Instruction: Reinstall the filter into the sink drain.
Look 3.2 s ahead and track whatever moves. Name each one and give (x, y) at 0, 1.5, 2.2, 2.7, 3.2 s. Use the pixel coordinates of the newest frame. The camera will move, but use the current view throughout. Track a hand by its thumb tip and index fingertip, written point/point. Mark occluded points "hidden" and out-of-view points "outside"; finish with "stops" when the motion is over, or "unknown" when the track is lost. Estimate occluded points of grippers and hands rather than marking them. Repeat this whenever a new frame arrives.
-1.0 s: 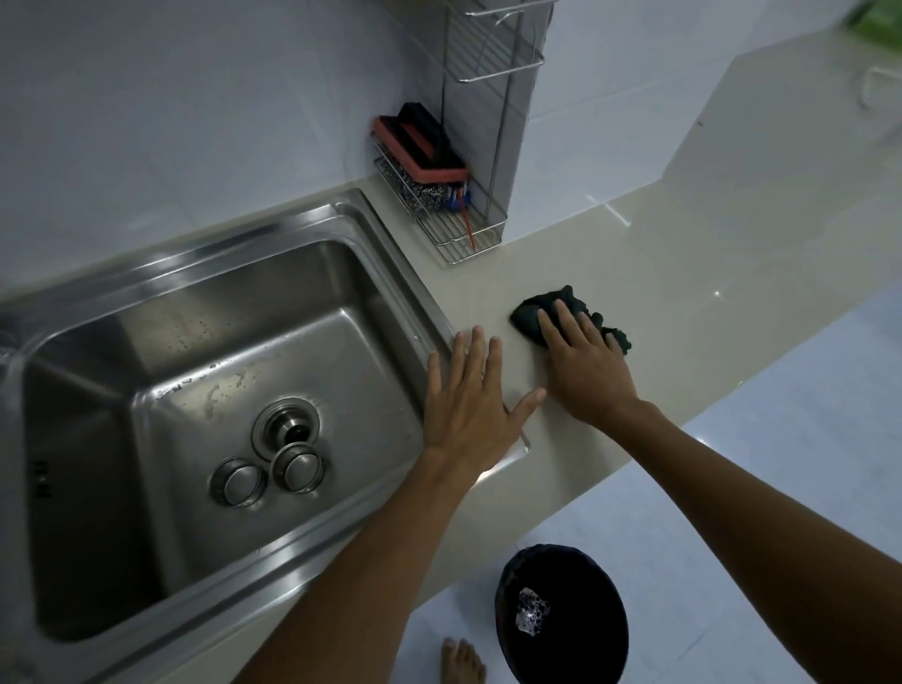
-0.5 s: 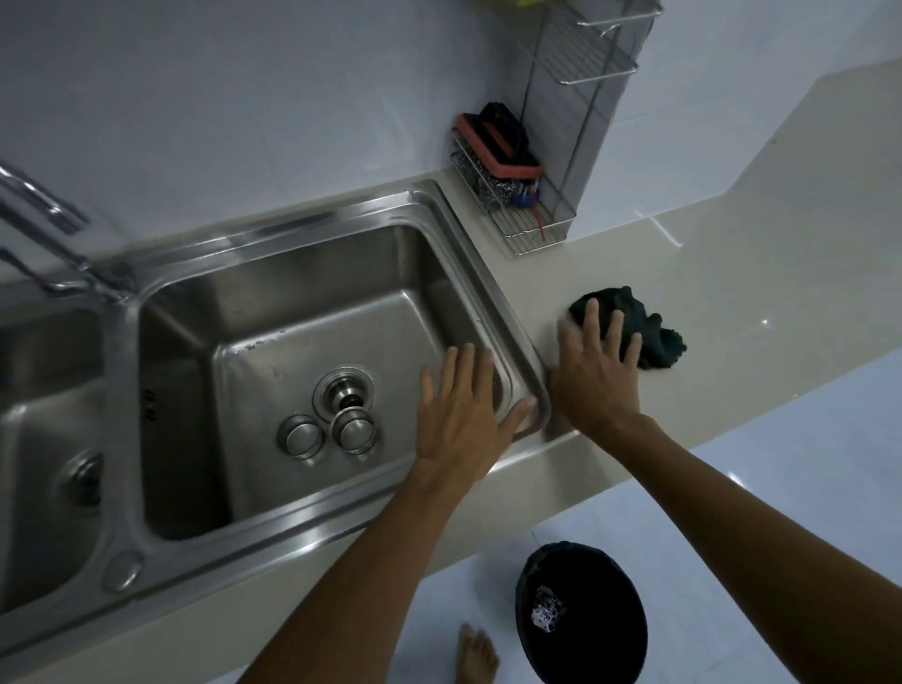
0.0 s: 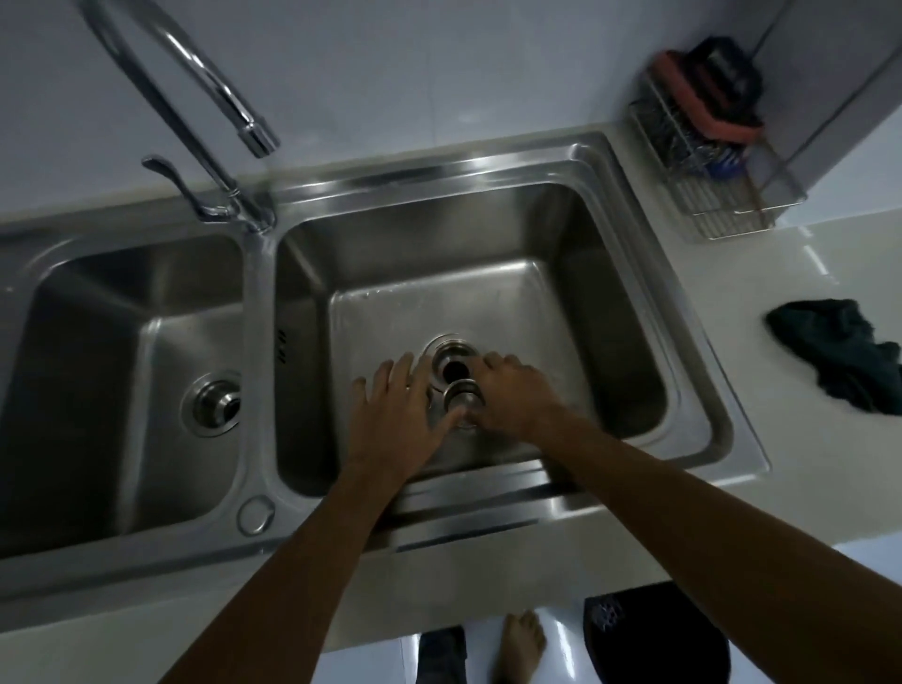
round metal sink strainer: (464, 399) (455, 363) stops
round metal sink strainer: hidden (407, 400) (222, 315) (190, 408) (198, 407)
left hand: (463, 405)/(422, 356) (414, 417)/(373, 363) (218, 366)/(150, 341) (152, 419)/(109, 397) (164, 420)/(130, 394)
right hand: (458, 409)/(469, 361) (410, 424)/(402, 372) (239, 349)/(211, 279) (189, 431)/(190, 379) (207, 433)/(203, 378)

